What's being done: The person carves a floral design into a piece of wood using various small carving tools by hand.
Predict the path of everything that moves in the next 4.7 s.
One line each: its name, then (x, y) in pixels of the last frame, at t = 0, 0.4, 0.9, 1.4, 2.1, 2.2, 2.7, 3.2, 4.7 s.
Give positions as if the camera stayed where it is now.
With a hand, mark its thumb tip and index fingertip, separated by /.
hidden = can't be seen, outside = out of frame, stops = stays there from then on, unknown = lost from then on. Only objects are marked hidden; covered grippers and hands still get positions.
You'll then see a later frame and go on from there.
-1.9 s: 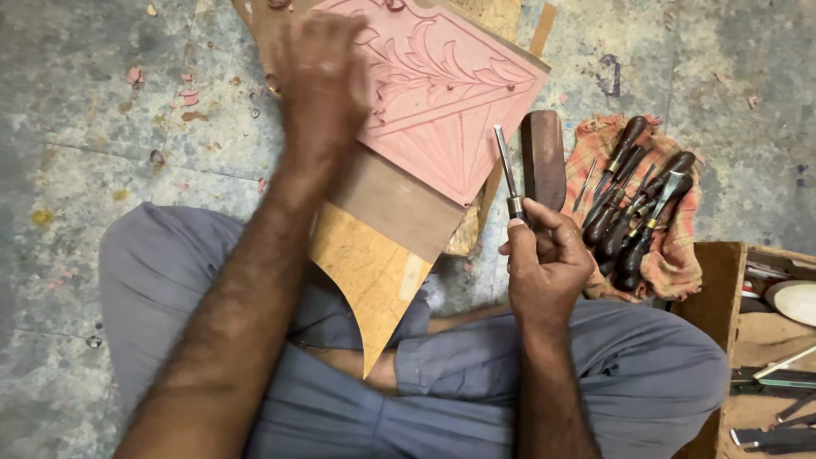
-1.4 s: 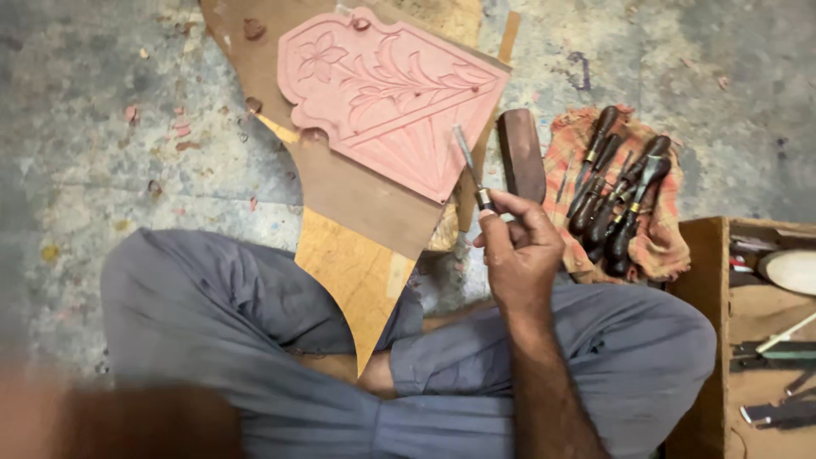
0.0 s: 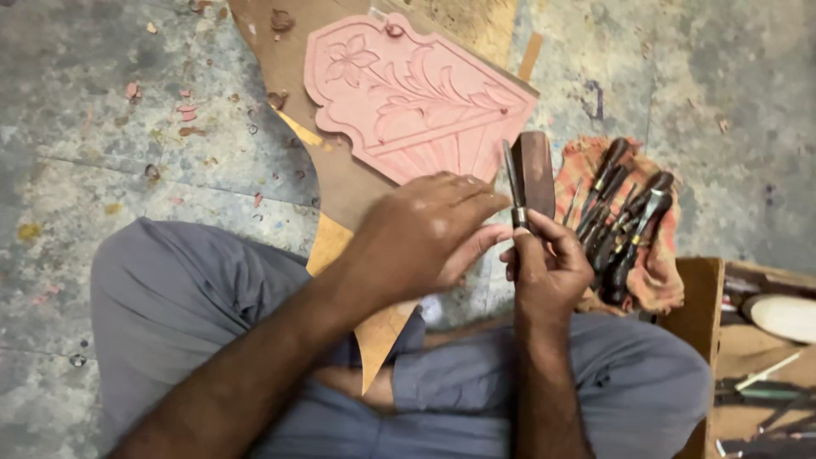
carving gouge with dark handle: (519, 214) (519, 214) (510, 232) (518, 233) (511, 238) (512, 238) (507, 252) (502, 258) (497, 250)
left hand: (509, 242)/(500, 205) (331, 102)/(273, 34) (281, 92)/(261, 68) (224, 106)/(218, 86) (386, 165)/(384, 122) (445, 210)/(435, 154) (466, 207)/(437, 129) (493, 227)/(467, 103) (488, 216)/(464, 107)
right hand: (523, 233)/(531, 214) (525, 232)/(531, 216) (513, 249)/(520, 232) (521, 249)/(529, 234) (515, 258)/(523, 240) (515, 257)/(524, 240) (508, 272)/(518, 253) (502, 281)/(511, 262) (494, 271)/(503, 253)

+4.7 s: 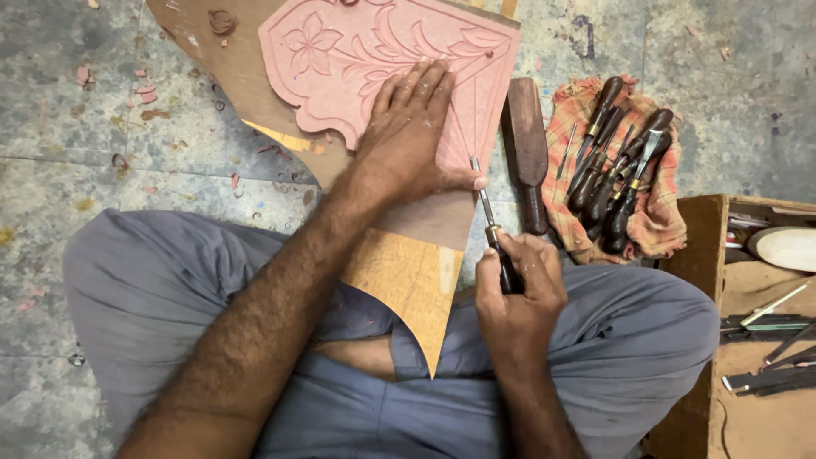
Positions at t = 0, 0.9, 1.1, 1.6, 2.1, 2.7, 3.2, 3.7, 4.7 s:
carving gouge with dark handle: (492, 231) (485, 201) (503, 200) (499, 218) (500, 222) (494, 204) (494, 213) (491, 183) (492, 200)
left hand: (480, 192)/(445, 70) (473, 162)/(445, 70) (469, 165)/(449, 67) (494, 175)/(453, 57) (491, 195)/(452, 59) (480, 167)/(454, 54) (481, 178)/(444, 48) (475, 149)/(448, 55) (484, 164)/(444, 49)
right hand: (491, 253)/(500, 234) (492, 225)/(496, 203) (512, 224)/(516, 202) (504, 243)/(511, 222) (506, 249)/(513, 229) (500, 228)/(505, 206) (500, 238)/(505, 217) (495, 206)/(499, 185) (497, 223)/(501, 203)

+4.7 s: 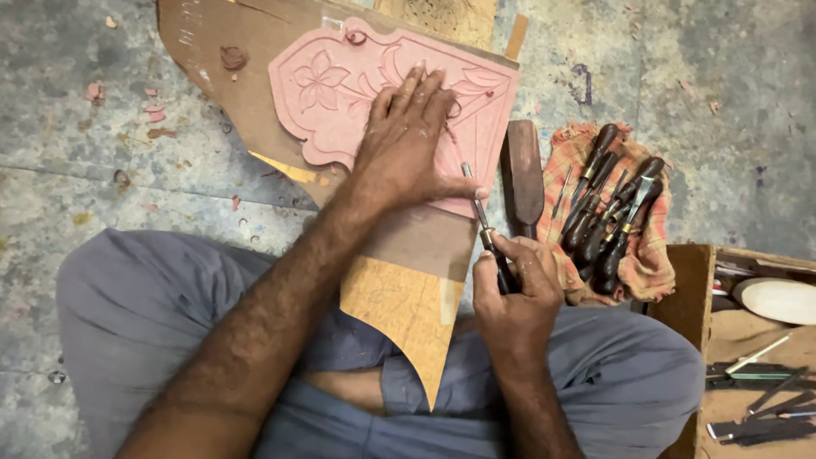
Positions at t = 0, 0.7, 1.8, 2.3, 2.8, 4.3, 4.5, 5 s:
carving gouge with dark handle: (486, 233) (470, 205) (496, 251) (489, 232) (482, 214) (479, 213) (473, 199) (474, 202)
left hand: (479, 197)/(446, 90) (468, 174)/(448, 96) (482, 217)/(445, 91) (475, 195)/(448, 90) (474, 179)/(449, 89) (474, 179)/(446, 93) (471, 168)/(450, 94) (471, 172)/(447, 91)
right hand: (490, 255)/(494, 236) (477, 228)/(484, 209) (499, 275)/(505, 256) (494, 255)/(498, 233) (489, 235)/(492, 216) (484, 233)/(487, 214) (478, 220)/(483, 201) (480, 223)/(483, 204)

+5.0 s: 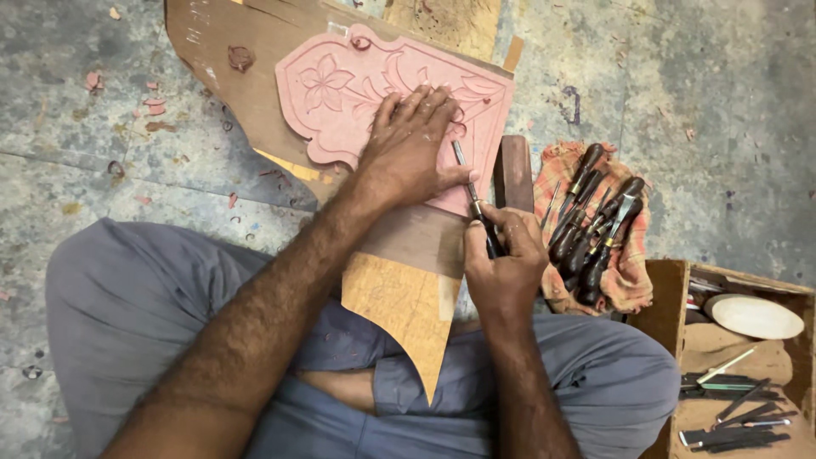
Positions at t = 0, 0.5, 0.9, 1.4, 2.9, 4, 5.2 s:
carving gouge with dark handle: (476, 205) (477, 202) (484, 235) (490, 229) (481, 196) (490, 207) (494, 184)
left hand: (471, 177)/(450, 99) (468, 191)/(448, 103) (470, 151)/(444, 90) (481, 199)/(456, 84) (466, 164)/(448, 78) (471, 168)/(456, 54) (458, 151)/(455, 58)
right hand: (481, 226)/(484, 208) (482, 219)/(488, 201) (490, 257)/(497, 239) (495, 248)/(500, 230) (485, 216)/(489, 195) (496, 225)/(502, 205) (502, 203)/(503, 182)

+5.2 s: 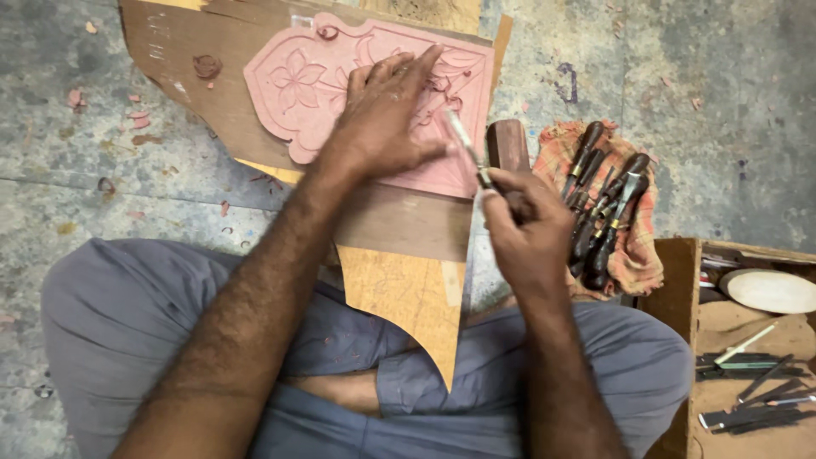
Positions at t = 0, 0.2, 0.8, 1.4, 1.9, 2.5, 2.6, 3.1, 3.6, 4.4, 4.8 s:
carving gouge with dark handle: (483, 176) (492, 195) (481, 201) (477, 196) (475, 192) (489, 206) (486, 205) (485, 214) (480, 201) (480, 193) (476, 187)
left hand: (447, 144)/(436, 47) (428, 104)/(432, 39) (456, 170)/(448, 50) (451, 161)/(441, 48) (447, 158)/(436, 50) (439, 103)/(429, 43) (456, 139)/(437, 52) (467, 191)/(442, 58) (459, 173)/(441, 57) (462, 166)/(441, 59) (459, 163)/(439, 58)
right hand: (493, 195)/(493, 173) (502, 214)/(507, 188) (490, 219)/(488, 200) (485, 211)/(483, 192) (486, 208)/(484, 191) (496, 226)/(501, 206) (492, 228)/(498, 208) (492, 237)/(495, 217) (487, 224)/(492, 204) (488, 216)/(492, 195) (483, 210)/(486, 191)

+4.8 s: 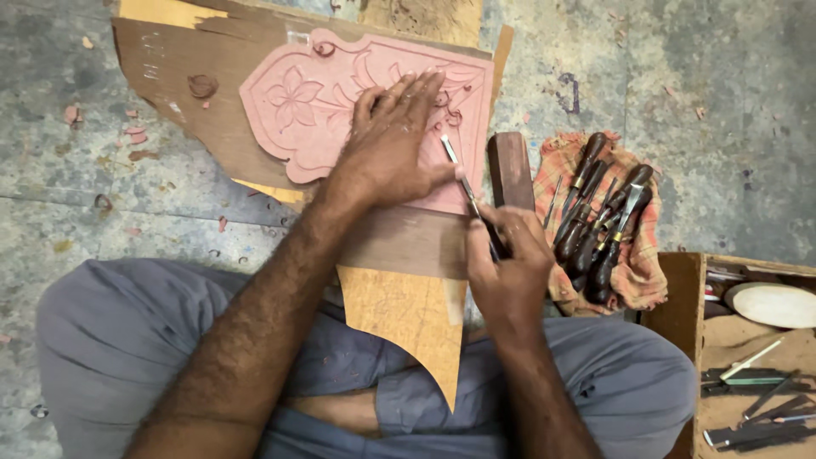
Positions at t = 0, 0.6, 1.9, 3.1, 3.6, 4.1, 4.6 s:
carving gouge with dark handle: (473, 204) (465, 200) (514, 217) (472, 206) (461, 223) (455, 206) (452, 190)
left hand: (457, 177)/(435, 73) (449, 174)/(429, 74) (488, 318)/(498, 282) (402, 139)/(381, 63) (441, 175)/(395, 53) (436, 161)/(391, 50) (436, 144)/(389, 51)
right hand: (481, 227)/(484, 208) (473, 219)/(477, 202) (533, 204)/(526, 205) (481, 225)/(484, 204) (471, 242)/(471, 222) (465, 227)/(466, 207) (464, 209)/(462, 190)

